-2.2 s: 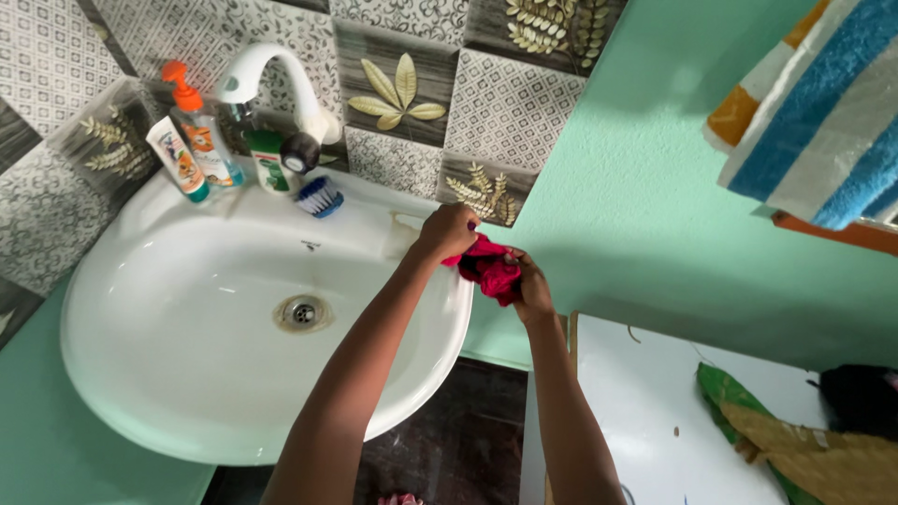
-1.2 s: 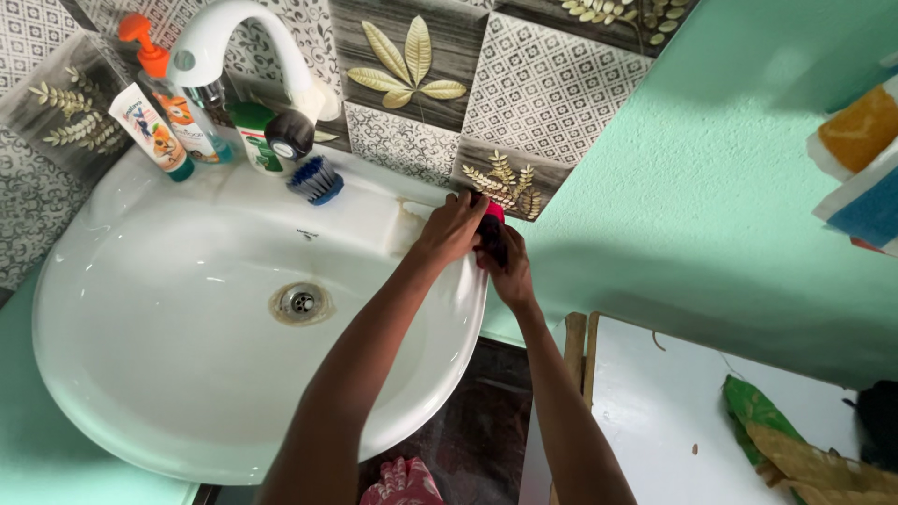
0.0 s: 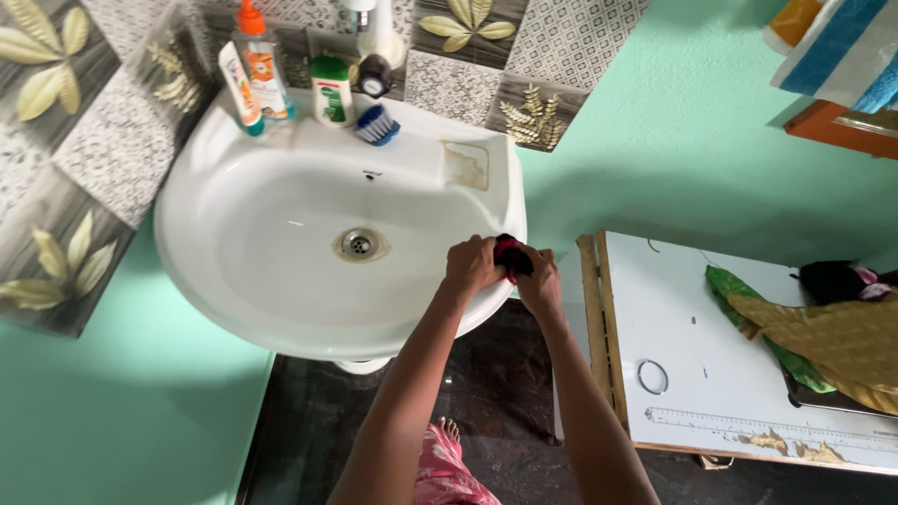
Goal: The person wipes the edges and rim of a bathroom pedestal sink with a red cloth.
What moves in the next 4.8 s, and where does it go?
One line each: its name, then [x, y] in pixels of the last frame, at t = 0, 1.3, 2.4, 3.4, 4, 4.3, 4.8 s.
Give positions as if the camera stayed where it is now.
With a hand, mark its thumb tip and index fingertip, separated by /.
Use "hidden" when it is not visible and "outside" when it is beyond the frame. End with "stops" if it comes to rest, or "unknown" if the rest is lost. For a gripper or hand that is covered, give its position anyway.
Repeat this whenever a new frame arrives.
red and black cloth: [511, 257] [495, 285] [525, 161] [524, 202] [508, 246] [504, 259] [499, 264]
left hand: [501, 270]/[488, 252] [486, 290]/[472, 283] [510, 153]/[512, 136] [510, 194]/[509, 178] [491, 254]/[487, 242] [494, 270]/[483, 264] [486, 273]/[475, 267]
right hand: [520, 272]/[518, 242] [500, 295]/[502, 271] [520, 166]/[532, 147] [520, 213]/[526, 193] [517, 262]/[517, 240] [509, 273]/[513, 255] [508, 277]/[499, 245]

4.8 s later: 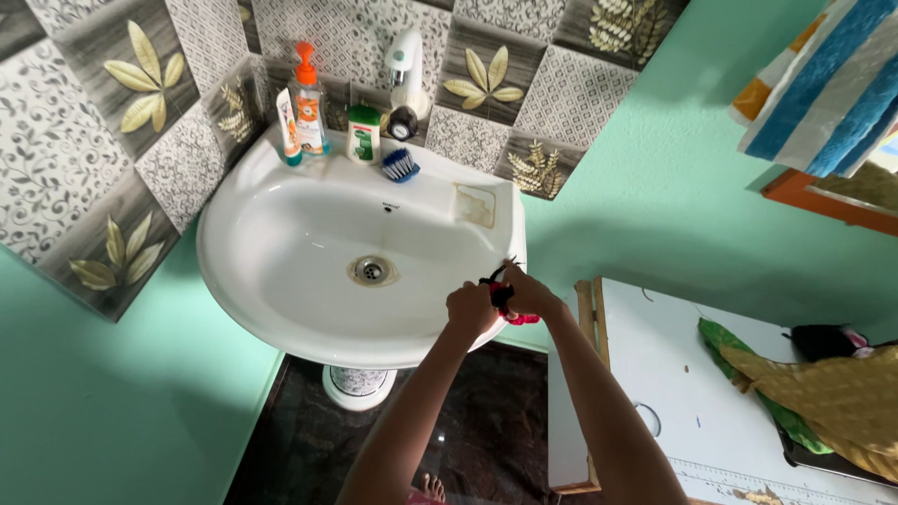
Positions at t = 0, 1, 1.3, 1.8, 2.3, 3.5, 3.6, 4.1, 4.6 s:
red and black cloth: [504, 299] [457, 359] [522, 285] [522, 293] [494, 332] [286, 328] [330, 318] [482, 317] [470, 322]
left hand: [491, 306]/[481, 301] [442, 332]/[432, 318] [497, 271]/[492, 267] [503, 285]/[503, 273] [478, 313]/[481, 307] [266, 332]/[250, 319] [314, 330]/[295, 315] [492, 337]/[466, 321] [473, 341]/[451, 322]
right hand: [512, 312]/[504, 281] [459, 355]/[459, 343] [518, 286]/[531, 265] [520, 297]/[529, 280] [492, 334]/[507, 324] [289, 340]/[294, 308] [339, 332]/[328, 292] [502, 316]/[473, 298] [487, 325]/[461, 306]

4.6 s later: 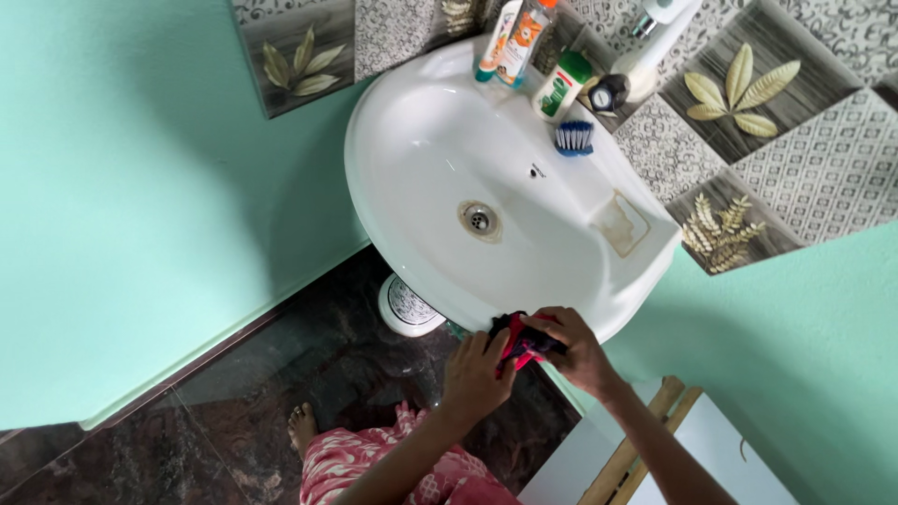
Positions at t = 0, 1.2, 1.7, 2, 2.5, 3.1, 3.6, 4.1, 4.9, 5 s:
red and black cloth: [522, 339] [355, 139] [374, 102] [404, 72] [394, 94] [342, 187] [368, 244] [412, 209] [304, 51] [308, 56]
left hand: [512, 360]/[504, 327] [336, 151]/[330, 121] [361, 115]/[351, 98] [398, 88]/[389, 80] [380, 98]/[382, 95] [335, 200]/[323, 183] [355, 250]/[349, 236] [409, 195]/[421, 169] outside outside
right hand: [535, 354]/[524, 319] [355, 146]/[359, 120] [375, 99]/[378, 82] [403, 75]/[403, 58] [402, 94]/[399, 88] [357, 198]/[351, 168] [381, 253]/[377, 226] [441, 242]/[404, 180] [367, 128]/[368, 101] [388, 114]/[387, 82]

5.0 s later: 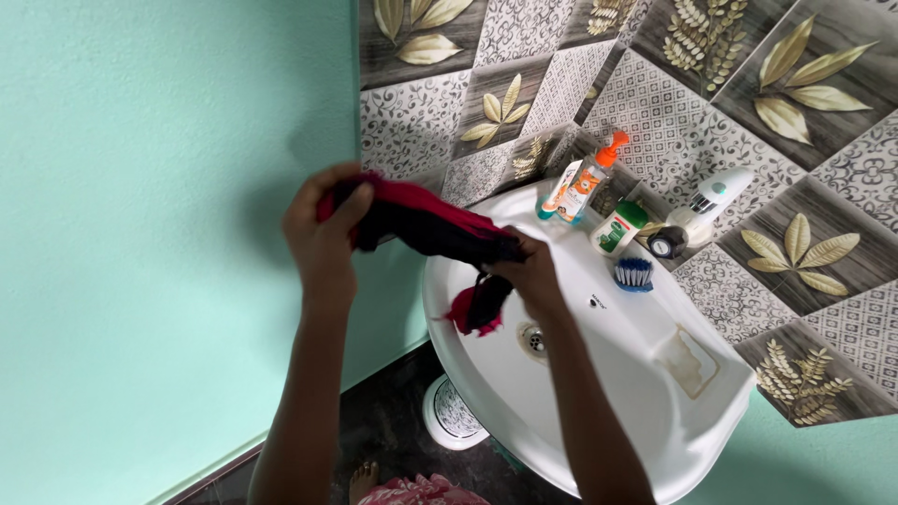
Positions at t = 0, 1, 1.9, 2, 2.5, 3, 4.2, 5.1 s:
red and black cloth: [432, 229] [493, 212] [460, 223] [459, 221] [450, 236] [437, 260] [446, 292] [484, 232]
left hand: [366, 191]/[356, 171] [452, 230]/[461, 188] [435, 245]/[435, 218] [433, 249]/[435, 222] [423, 251]/[421, 236] [409, 267]/[411, 253] [422, 297]/[412, 268] [465, 238]/[475, 220]
right hand: [485, 266]/[485, 239] [535, 211]/[537, 176] [487, 216]/[476, 198] [481, 214]/[473, 197] [479, 248]/[476, 219] [468, 286]/[465, 256] [472, 307]/[470, 285] [496, 247]/[496, 224]

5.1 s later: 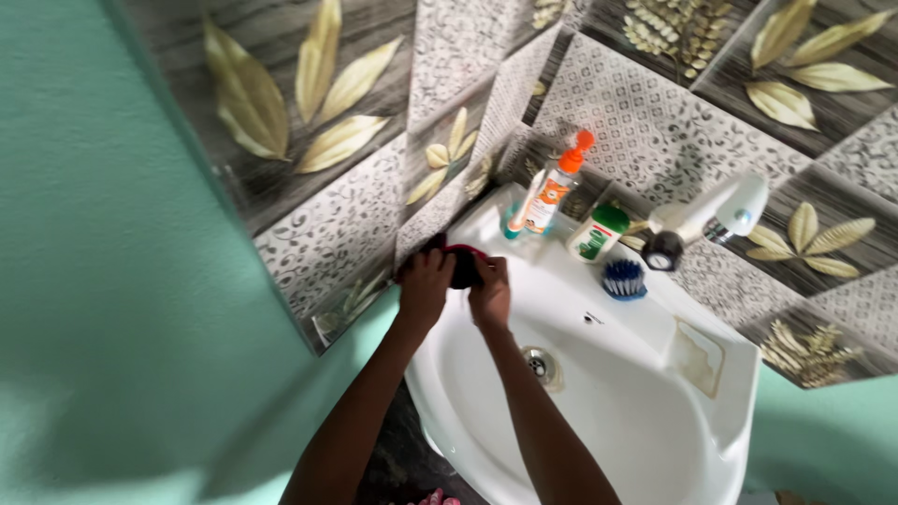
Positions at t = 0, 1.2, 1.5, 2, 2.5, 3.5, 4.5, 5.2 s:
red and black cloth: [462, 265] [466, 442] [492, 474] [515, 495] [527, 494] outside [460, 440] [474, 462]
left hand: [442, 277]/[448, 253] [444, 492]/[441, 452] outside/[471, 491] outside outside outside [440, 451]/[434, 446] [475, 472]/[451, 451]
right hand: [479, 280]/[474, 254] [489, 432]/[470, 412] [514, 457]/[494, 441] [536, 465]/[520, 456] [537, 460]/[534, 452] outside [466, 407]/[464, 400] [488, 441]/[470, 433]

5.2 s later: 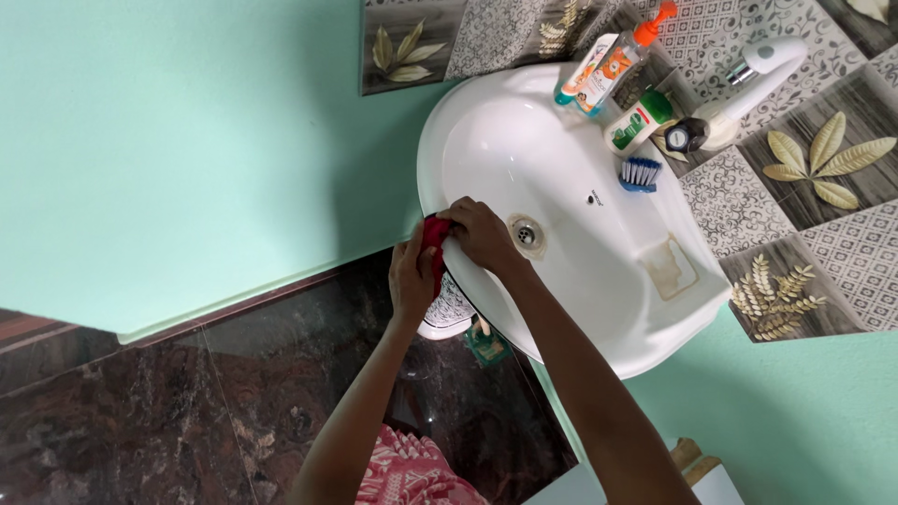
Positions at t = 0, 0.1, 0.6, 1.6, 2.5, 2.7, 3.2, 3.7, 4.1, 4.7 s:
red and black cloth: [435, 241] [447, 276] [514, 380] [647, 371] [553, 386] [530, 377] [394, 314] [389, 297] [452, 266] [464, 309]
left hand: [432, 248]/[420, 223] [444, 274]/[431, 249] [513, 371]/[501, 355] [631, 362]/[642, 355] [533, 372]/[551, 369] [502, 358]/[526, 356] [385, 285]/[411, 279] [375, 265]/[393, 251] [444, 254]/[439, 235] [466, 316]/[450, 290]
right hand: [454, 232]/[442, 219] [464, 252]/[451, 244] [529, 351]/[513, 340] [656, 379]/[668, 363] [566, 410]/[582, 393] [537, 403]/[555, 386] [391, 316]/[410, 297] [414, 297]/[420, 289] [465, 272]/[482, 246] [485, 317]/[489, 287]

